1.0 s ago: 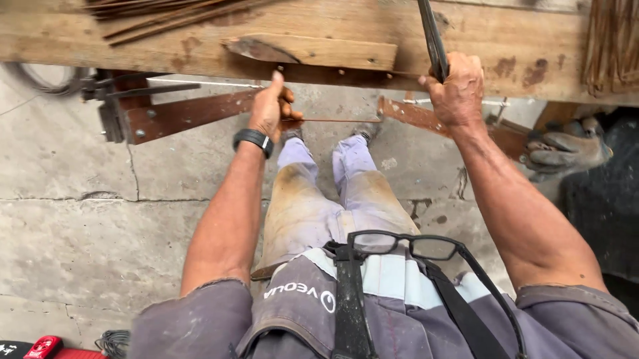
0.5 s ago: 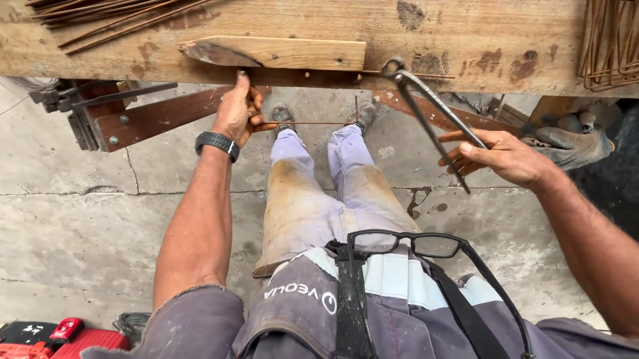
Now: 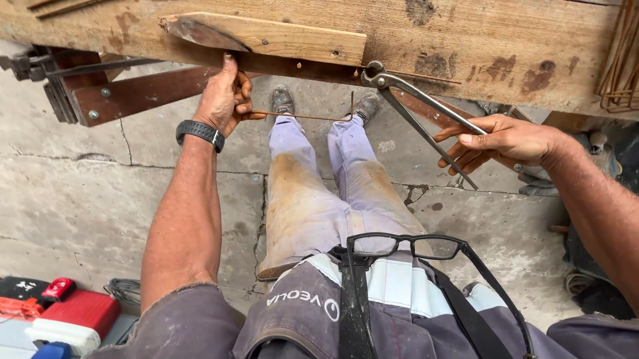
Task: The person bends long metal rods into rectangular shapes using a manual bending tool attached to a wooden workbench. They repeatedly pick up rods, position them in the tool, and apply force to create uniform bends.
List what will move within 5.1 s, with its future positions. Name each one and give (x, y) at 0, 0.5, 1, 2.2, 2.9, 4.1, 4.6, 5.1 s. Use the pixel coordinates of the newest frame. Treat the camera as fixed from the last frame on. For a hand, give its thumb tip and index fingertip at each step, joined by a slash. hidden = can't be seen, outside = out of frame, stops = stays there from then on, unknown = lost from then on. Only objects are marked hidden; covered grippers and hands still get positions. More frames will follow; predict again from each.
steel pincers: (411, 106) (404, 109) (339, 122) (366, 144) (390, 94) (340, 42) (348, 14) (367, 12)
thin rusty bent metal rod: (310, 117) (308, 115) (306, 111) (313, 109) (310, 115) (347, 128) (350, 122) (353, 121)
left hand: (230, 53)/(247, 88) (232, 51)/(248, 87) (230, 44)/(252, 88) (228, 46)/(254, 82) (232, 46)/(255, 89) (305, 73)/(314, 89) (299, 66)/(309, 88) (302, 65)/(318, 87)
right hand: (462, 142)/(436, 140) (427, 174)/(436, 173) (292, 174)/(294, 172) (338, 198)/(334, 175) (357, 121)/(352, 127) (374, 75)/(377, 70) (371, 64)/(383, 55) (371, 64)/(400, 62)

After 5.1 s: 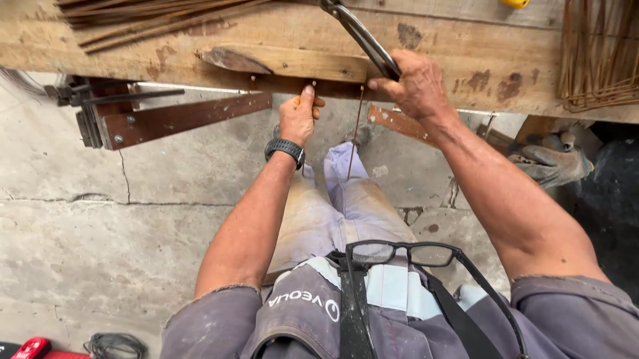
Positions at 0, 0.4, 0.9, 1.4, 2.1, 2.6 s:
steel pincers: (363, 40) (422, 102) (412, 114) (396, 123) (333, 125) (388, 178)
thin rusty bent metal rod: (355, 132) (355, 131) (353, 131) (353, 130) (356, 139) (327, 178)
left hand: (309, 87)/(323, 106) (307, 85)/(320, 100) (306, 86)/(318, 100) (307, 86)/(320, 103) (332, 98)/(317, 126) (310, 168)/(312, 163)
right hand: (369, 81)/(394, 78) (439, 127)/(438, 138) (436, 125)/(425, 132) (401, 170)/(409, 165) (290, 150)/(295, 145) (382, 195)/(389, 201)

